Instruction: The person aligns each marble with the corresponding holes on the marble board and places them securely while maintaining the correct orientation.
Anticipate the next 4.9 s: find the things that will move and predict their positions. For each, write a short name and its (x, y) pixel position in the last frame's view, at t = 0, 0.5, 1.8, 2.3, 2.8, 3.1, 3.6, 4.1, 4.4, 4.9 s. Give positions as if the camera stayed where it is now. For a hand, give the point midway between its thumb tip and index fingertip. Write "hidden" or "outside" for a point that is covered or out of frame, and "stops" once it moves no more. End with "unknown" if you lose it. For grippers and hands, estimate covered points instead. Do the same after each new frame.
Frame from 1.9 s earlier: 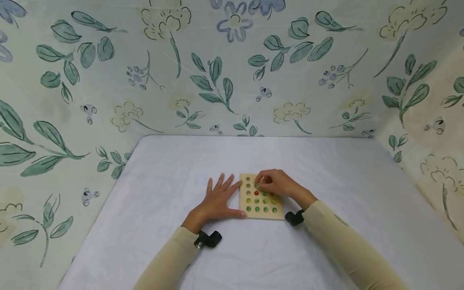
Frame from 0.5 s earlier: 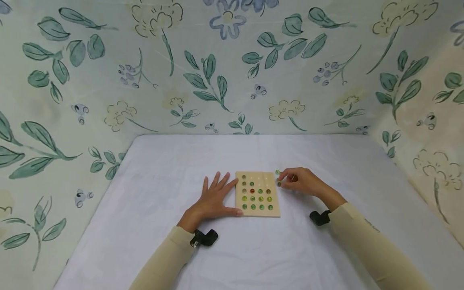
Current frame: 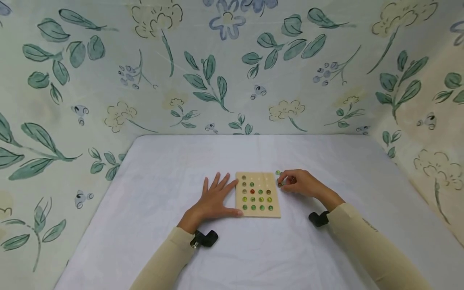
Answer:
green glass marble: (284, 184) (284, 184) (285, 186) (283, 184) (272, 180) (264, 181) (259, 184) stops
right hand: (285, 187) (285, 188) (287, 188) (288, 186) (276, 183) (268, 182) (262, 187) (262, 187) (263, 186) (270, 178)

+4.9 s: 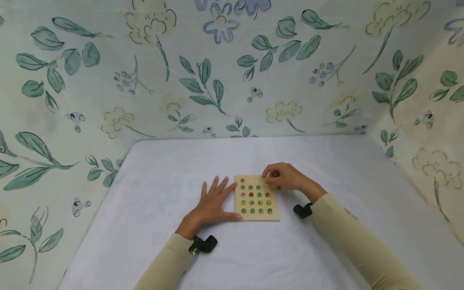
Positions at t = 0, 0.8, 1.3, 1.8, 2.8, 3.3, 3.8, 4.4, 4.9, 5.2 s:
green glass marble: (279, 176) (279, 176) (279, 176) (280, 176) (280, 175) (274, 178) (268, 184) stops
right hand: (268, 181) (280, 178) (285, 177) (285, 177) (285, 177) (278, 180) (272, 187) stops

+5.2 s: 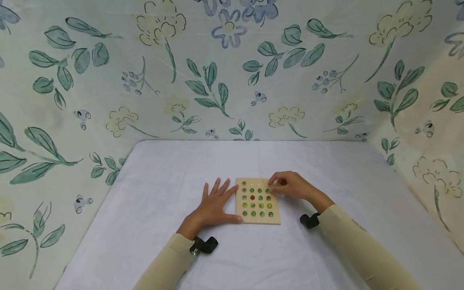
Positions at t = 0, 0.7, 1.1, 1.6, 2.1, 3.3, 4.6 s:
yellow-green glass marble: (278, 178) (278, 178) (278, 178) (277, 178) (279, 180) (279, 179) (260, 177)
right hand: (274, 189) (278, 179) (282, 178) (282, 179) (284, 181) (283, 180) (264, 178)

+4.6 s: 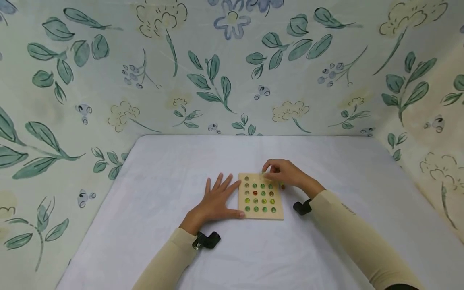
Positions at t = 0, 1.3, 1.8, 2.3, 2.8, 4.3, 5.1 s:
yellow-green glass marble: (263, 173) (255, 177) stops
right hand: (268, 175) (259, 179) (258, 179) (266, 175) (274, 177) (287, 183) (286, 185)

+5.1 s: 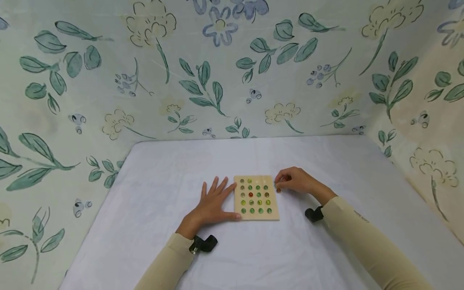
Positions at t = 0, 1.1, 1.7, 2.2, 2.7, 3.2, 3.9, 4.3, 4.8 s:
yellow-green glass marble: (276, 184) (275, 182) (269, 178) (264, 178) (259, 178) stops
right hand: (280, 186) (280, 183) (273, 179) (268, 179) (263, 179) stops

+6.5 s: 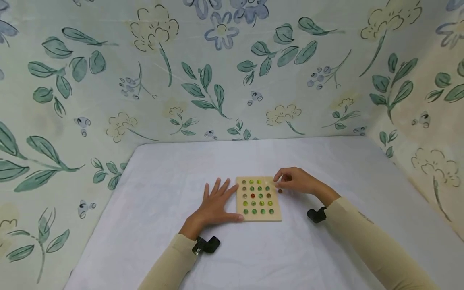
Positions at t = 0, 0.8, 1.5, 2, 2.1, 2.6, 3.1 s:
right hand: (279, 184) (283, 189) stops

